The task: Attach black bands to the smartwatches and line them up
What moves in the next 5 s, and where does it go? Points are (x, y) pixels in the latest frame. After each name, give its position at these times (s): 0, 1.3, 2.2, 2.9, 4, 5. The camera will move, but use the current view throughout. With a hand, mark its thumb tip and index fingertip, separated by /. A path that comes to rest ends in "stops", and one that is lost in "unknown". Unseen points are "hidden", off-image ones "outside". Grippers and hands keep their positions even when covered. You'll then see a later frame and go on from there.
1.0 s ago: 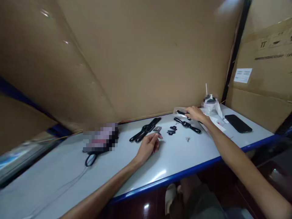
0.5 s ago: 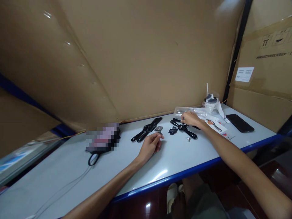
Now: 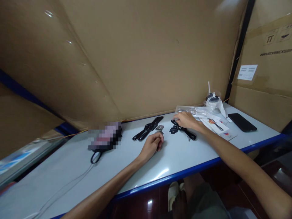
square gray metal plate: (159, 128) (159, 128) (159, 128) (159, 128) (159, 128) (162, 136)
left hand: (161, 140)/(162, 143) (150, 133)/(144, 134) (156, 130)/(157, 132) (154, 131)/(151, 135) (158, 130)/(158, 136) (157, 130)/(158, 136)
right hand: (178, 121)/(174, 120) (178, 123)/(179, 124) (177, 129)/(173, 128) (165, 137)/(159, 138) (167, 140)/(166, 136) (169, 139)/(163, 134)

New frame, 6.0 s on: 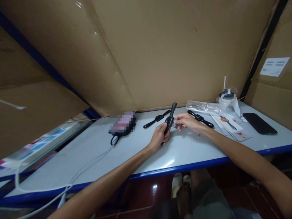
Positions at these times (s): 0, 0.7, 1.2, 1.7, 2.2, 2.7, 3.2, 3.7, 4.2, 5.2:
square gray metal plate: (175, 120) (173, 121) (173, 121) (172, 121) (173, 121) (173, 121) (172, 121) (173, 122) (173, 122) (167, 123)
right hand: (173, 122)/(173, 122) (175, 124)/(173, 121) (174, 123)/(175, 125) (173, 123)/(176, 125) (174, 123)/(175, 125) (174, 124)/(175, 126) (174, 123)/(175, 125) (186, 113)/(184, 114) (183, 127)/(182, 126) (181, 126)/(184, 127)

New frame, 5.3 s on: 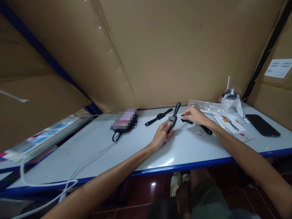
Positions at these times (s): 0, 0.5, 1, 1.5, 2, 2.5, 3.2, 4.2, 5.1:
black two-handled watch-shaped tool body: (172, 120) (173, 121) (174, 121) (174, 121) (174, 120) (172, 120) (173, 121) (173, 121) (173, 126)
small black cover plate: (184, 118) (174, 120) (173, 121) (173, 120) (173, 119) (172, 118) (173, 119) (173, 120) hidden
right hand: (182, 118)/(186, 120) (174, 117)/(179, 120) (171, 119)/(175, 122) (171, 119)/(174, 123) (171, 119)/(174, 124) (194, 110)/(194, 113) (184, 120)/(186, 119) (187, 120)/(183, 121) (172, 121)/(170, 125)

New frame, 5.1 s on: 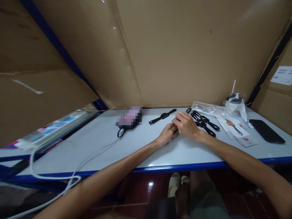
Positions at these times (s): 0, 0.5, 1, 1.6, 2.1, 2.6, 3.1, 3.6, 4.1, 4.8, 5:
right hand: (176, 121)/(174, 125) (175, 124)/(173, 128) (179, 120)/(174, 123) (177, 120)/(176, 122) (181, 124)/(179, 127) (181, 123)/(177, 124) (180, 122)/(179, 122) (182, 121)/(177, 123) (180, 122)/(175, 122) (185, 122)/(178, 122) (183, 123)/(178, 123)

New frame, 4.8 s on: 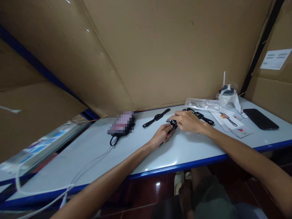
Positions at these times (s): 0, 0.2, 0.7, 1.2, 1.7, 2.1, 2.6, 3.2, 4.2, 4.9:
right hand: (178, 121)/(171, 121) (177, 122)/(171, 122) (177, 115)/(170, 117) (181, 119)/(168, 116) (180, 121)/(176, 126) (181, 120)/(177, 124) (179, 121)/(176, 126) (181, 116)/(174, 117) (182, 120)/(176, 123) (181, 119)/(174, 122)

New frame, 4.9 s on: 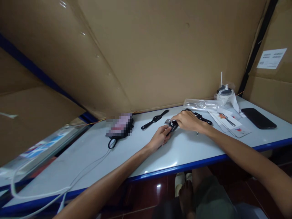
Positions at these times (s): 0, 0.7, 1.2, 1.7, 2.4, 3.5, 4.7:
right hand: (179, 120)/(172, 123) (177, 123)/(172, 128) (176, 123)/(171, 128) (180, 114)/(174, 115) (178, 119)/(175, 122) (177, 119)/(175, 122) (180, 119)/(176, 123)

